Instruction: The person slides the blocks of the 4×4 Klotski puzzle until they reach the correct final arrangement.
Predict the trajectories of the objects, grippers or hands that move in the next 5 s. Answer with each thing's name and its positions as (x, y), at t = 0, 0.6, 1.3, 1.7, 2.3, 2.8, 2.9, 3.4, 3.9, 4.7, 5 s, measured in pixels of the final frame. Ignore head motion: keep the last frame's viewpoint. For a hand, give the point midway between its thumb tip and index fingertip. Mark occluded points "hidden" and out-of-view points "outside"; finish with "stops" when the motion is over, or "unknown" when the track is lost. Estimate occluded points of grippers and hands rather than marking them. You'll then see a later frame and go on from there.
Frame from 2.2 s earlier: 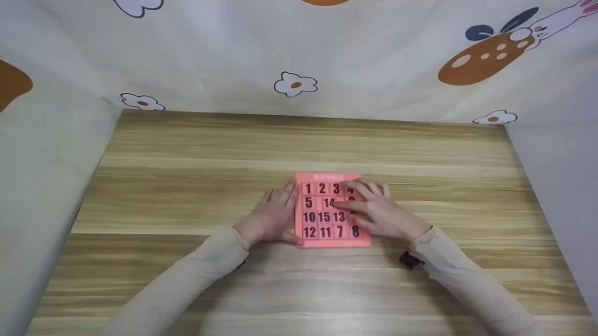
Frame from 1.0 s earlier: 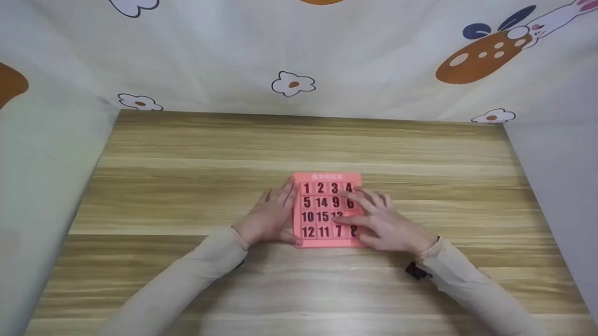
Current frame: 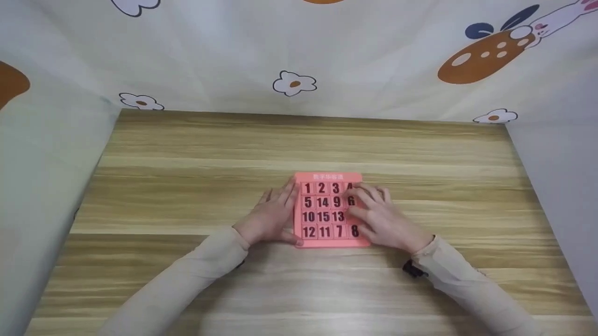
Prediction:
pink tile number 14: (322, 203) (322, 203) (322, 202) (323, 217) stops
pink tile number 9: (336, 202) (336, 202) (336, 202) (338, 201) (327, 202) stops
pink tile number 13: (338, 217) (338, 217) (338, 217) (338, 217) (338, 217) (338, 217) (338, 217) (352, 217) (351, 202) stops
pink tile number 15: (323, 217) (323, 217) (323, 217) (323, 217) (323, 217) (323, 217) (323, 217) (323, 217) (337, 217) (352, 217) (353, 217)
right hand: (347, 224) (338, 223) (328, 216) (335, 219) (340, 213) (352, 209) (353, 211) (355, 226) (344, 227) (345, 227) (328, 228)

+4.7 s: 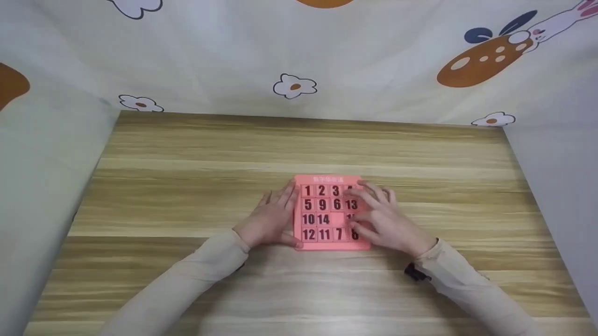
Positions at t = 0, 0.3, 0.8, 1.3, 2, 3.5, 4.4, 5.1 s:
pink tile number 9: (322, 204) (322, 204) (322, 205) (323, 219) stops
pink tile number 6: (337, 204) (337, 204) (337, 204) (331, 205) (321, 206) stops
pink tile number 7: (339, 234) (339, 234) (339, 234) (339, 234) (339, 234) (339, 234) (338, 219) (338, 219)
pink tile number 8: (355, 235) (355, 235) (355, 235) (355, 235) (355, 235) (355, 235) (355, 235) (338, 235)
right hand: (344, 230) (328, 231) (326, 218) (336, 218) (329, 218) (357, 222) (344, 231) (347, 243)

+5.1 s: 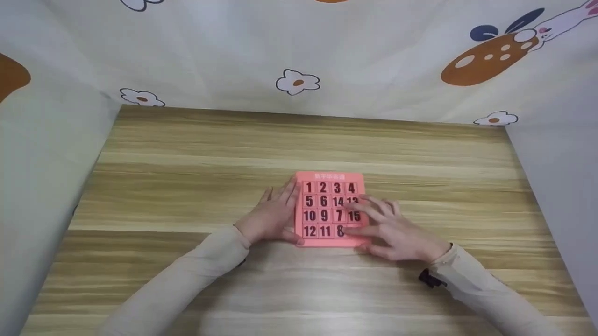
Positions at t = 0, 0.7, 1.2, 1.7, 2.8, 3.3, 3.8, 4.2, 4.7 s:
pink tile number 14: (338, 202) (338, 202) (339, 201) (352, 202) stops
pink tile number 13: (352, 202) (352, 203) (354, 217) (354, 217) (354, 217) (354, 217) (355, 231) stops
pink tile number 15: (354, 217) (354, 217) (354, 217) (354, 217) (354, 217) (348, 231) (340, 232) stops
pink tile number 7: (339, 216) (339, 216) (339, 216) (339, 208) (338, 202) stops
pink tile number 8: (340, 231) (342, 222) (342, 222) (342, 222) (342, 222) (342, 222) (342, 222) (342, 222) (356, 215)
right hand: (348, 240) (352, 217) (341, 215) (342, 221) (356, 229) (355, 235) (355, 231) (351, 223) (351, 224)

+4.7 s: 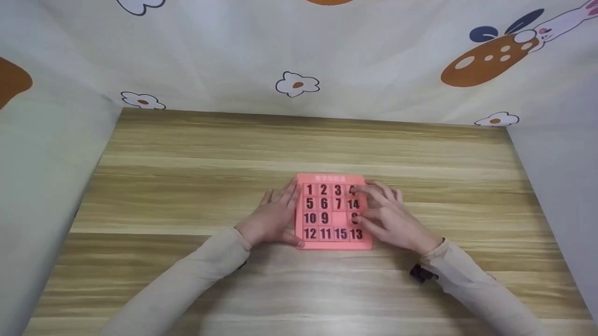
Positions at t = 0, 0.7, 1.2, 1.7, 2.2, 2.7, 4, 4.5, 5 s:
pink tile number 14: (353, 204) (353, 204) (353, 204) (353, 204) (339, 204) (339, 205) (339, 204) (340, 219) (340, 219)
pink tile number 9: (324, 218) (336, 219) (343, 219) stops
pink tile number 6: (324, 203) (324, 203) (324, 213) stops
pink tile number 7: (338, 203) (338, 203) (338, 203) (324, 204) (324, 204) (324, 204) (324, 204) (324, 203) (338, 203)
pink tile number 8: (355, 218) hidden hidden hidden (355, 218) (354, 209) (353, 203) stops
right hand: (352, 226) (334, 227) (325, 222) (327, 220) (345, 215) (357, 218) (340, 218) (324, 220) (329, 226)

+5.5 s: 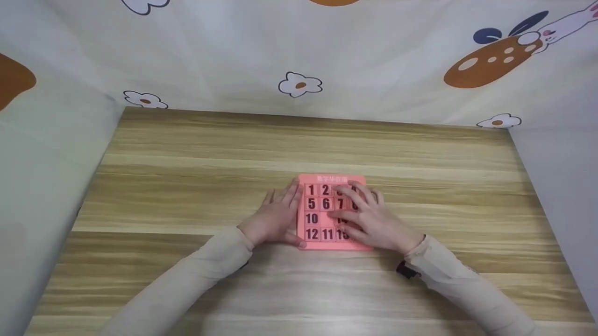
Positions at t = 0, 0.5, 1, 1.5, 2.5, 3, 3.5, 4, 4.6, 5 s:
pink tile number 14: (342, 220) (342, 220) (342, 220) (327, 218) stops
pink tile number 13: (358, 235) (358, 235) (358, 235) (358, 235) (356, 221) stops
pink tile number 15: (343, 235) (343, 235) (343, 235) (343, 235) (343, 235) (343, 235) (358, 233) hidden hidden hidden
pink tile number 11: (328, 234) (328, 234) (328, 234) (328, 234) (328, 234) (328, 234) (328, 234) (342, 233) stops
right hand: (330, 226) (344, 230) (362, 225) (335, 233) (359, 233) (358, 234) (354, 238) (340, 235) (332, 244) (327, 230)

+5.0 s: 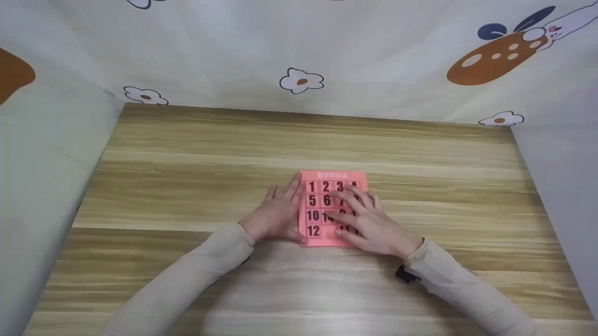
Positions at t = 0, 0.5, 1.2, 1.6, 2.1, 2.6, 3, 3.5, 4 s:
pink tile number 14: (327, 217) (329, 231) (329, 231) (329, 231) (344, 230) (344, 231) (344, 231) (344, 231) hidden
pink tile number 9: (343, 214) (341, 215) (328, 215) (328, 215) (328, 215) (328, 215) (328, 215) (319, 215) (313, 216)
pink tile number 11: (344, 231) (344, 231) (345, 225) (343, 215) stops
pink tile number 12: (313, 231) (313, 231) (313, 231) (313, 231) (313, 231) (329, 230) stops
pink tile number 10: (313, 216) (313, 216) (313, 216) (313, 216) (313, 216) (313, 216) (313, 226) stops
right hand: (328, 228) (338, 227) (347, 232) (342, 235) (339, 240) (331, 238) (314, 232) (321, 230) (333, 236)

